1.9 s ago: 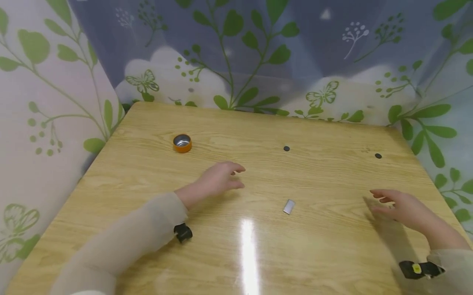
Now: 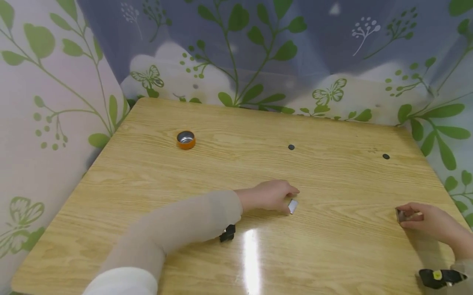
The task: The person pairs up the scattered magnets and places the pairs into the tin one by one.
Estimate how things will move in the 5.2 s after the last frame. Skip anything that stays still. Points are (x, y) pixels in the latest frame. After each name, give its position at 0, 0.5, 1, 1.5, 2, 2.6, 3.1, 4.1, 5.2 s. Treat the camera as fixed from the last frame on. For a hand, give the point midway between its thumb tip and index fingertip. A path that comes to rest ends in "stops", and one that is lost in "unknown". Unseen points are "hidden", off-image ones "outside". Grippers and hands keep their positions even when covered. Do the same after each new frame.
silver rectangular magnet: (293, 206) (293, 206) (295, 207) (299, 207) (302, 208) (305, 207) (308, 208) (311, 208) (314, 209)
silver rectangular magnet: (400, 216) (397, 216) (396, 216) (393, 216) (391, 215) (387, 215) (383, 215) (376, 214) (366, 214)
left hand: (292, 200) (292, 205) (293, 205) (296, 206) (299, 206) (301, 207) (304, 208) (306, 209) (310, 207)
right hand: (391, 213) (388, 214) (385, 214) (385, 214) (382, 214) (378, 214) (374, 213) (369, 211) (358, 211)

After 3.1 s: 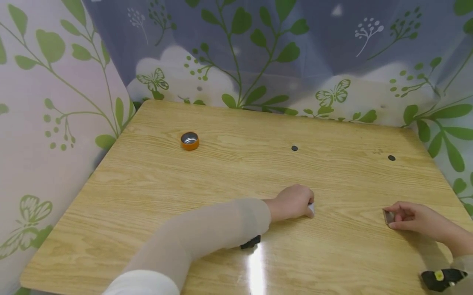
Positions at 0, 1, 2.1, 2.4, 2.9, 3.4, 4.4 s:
silver rectangular magnet: (311, 210) (314, 210) (318, 210) (320, 210) (324, 210) (325, 210) (328, 211)
silver rectangular magnet: (389, 217) (382, 216) (371, 216) (370, 215) (370, 216) (369, 215) (364, 215)
left hand: (307, 209) (309, 210) (313, 208) (314, 209) (318, 209) stops
right hand: (379, 215) (374, 213) (363, 213) (362, 212) (362, 212) (360, 213) (356, 212)

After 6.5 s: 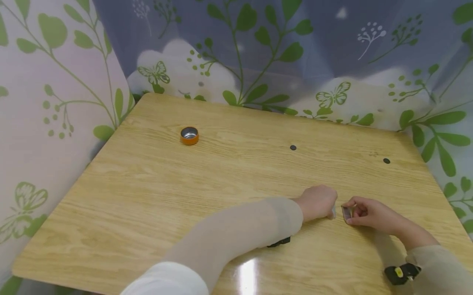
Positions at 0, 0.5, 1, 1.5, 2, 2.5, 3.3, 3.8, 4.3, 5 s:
silver rectangular magnet: (333, 212) (338, 212) (335, 211) (333, 210) (332, 211) (333, 211) (334, 211) (335, 212) (338, 215) (351, 208)
silver rectangular magnet: (347, 213) (341, 211) (339, 211) (337, 210) (337, 211) (337, 211) (338, 211) (340, 210) (342, 210) (347, 201)
right hand: (339, 210) (335, 210) (332, 210) (331, 210) (331, 209) (330, 209) (333, 211) (332, 211) (334, 207) (346, 199)

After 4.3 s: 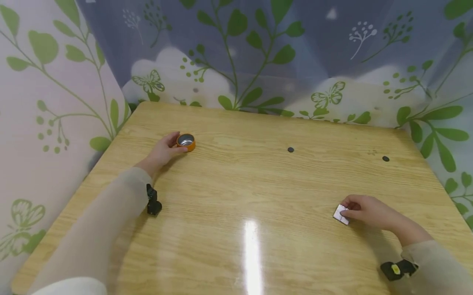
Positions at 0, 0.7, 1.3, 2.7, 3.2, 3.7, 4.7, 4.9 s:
silver rectangular magnet: (339, 216) (352, 209) (349, 201) (319, 175) (305, 172) (292, 169) (275, 163) (272, 162)
silver rectangular magnet: (343, 211) (348, 202) (347, 194) (318, 168) (305, 164) (292, 161) (273, 156) (271, 155)
right hand: (334, 209) (346, 199) (347, 192) (319, 167) (307, 165) (295, 163) (278, 157) (276, 156)

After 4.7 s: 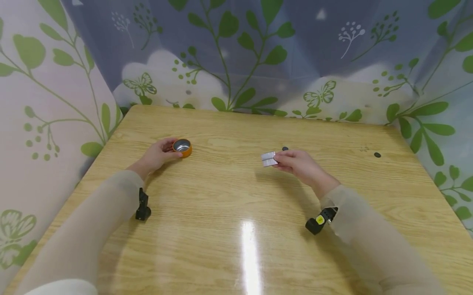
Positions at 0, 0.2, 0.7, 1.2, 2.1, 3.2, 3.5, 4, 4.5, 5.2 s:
silver rectangular magnet: (270, 163) (267, 162) (259, 160) (251, 157) (244, 155) (229, 151) (222, 149) (215, 145) (205, 145) (193, 145)
silver rectangular magnet: (268, 156) (266, 155) (258, 152) (249, 150) (243, 148) (227, 145) (220, 143) (213, 138) (204, 138) (192, 139)
right hand: (273, 157) (271, 156) (263, 154) (255, 151) (249, 149) (235, 146) (228, 144) (221, 140) (212, 140) (199, 140)

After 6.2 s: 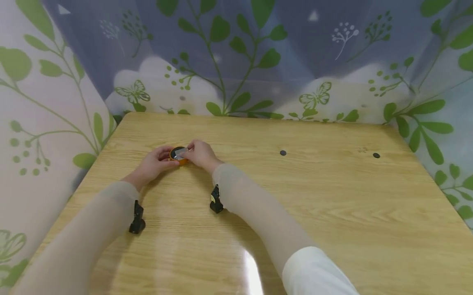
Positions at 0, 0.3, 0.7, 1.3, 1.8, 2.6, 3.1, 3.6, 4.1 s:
left hand: (180, 155) (180, 154) (180, 155) (180, 155) (180, 155) (180, 155) (178, 154) (175, 162) (196, 172)
right hand: (187, 151) (185, 152) (183, 153) (186, 151) (201, 155) (219, 161) (237, 166) (260, 172) (283, 169)

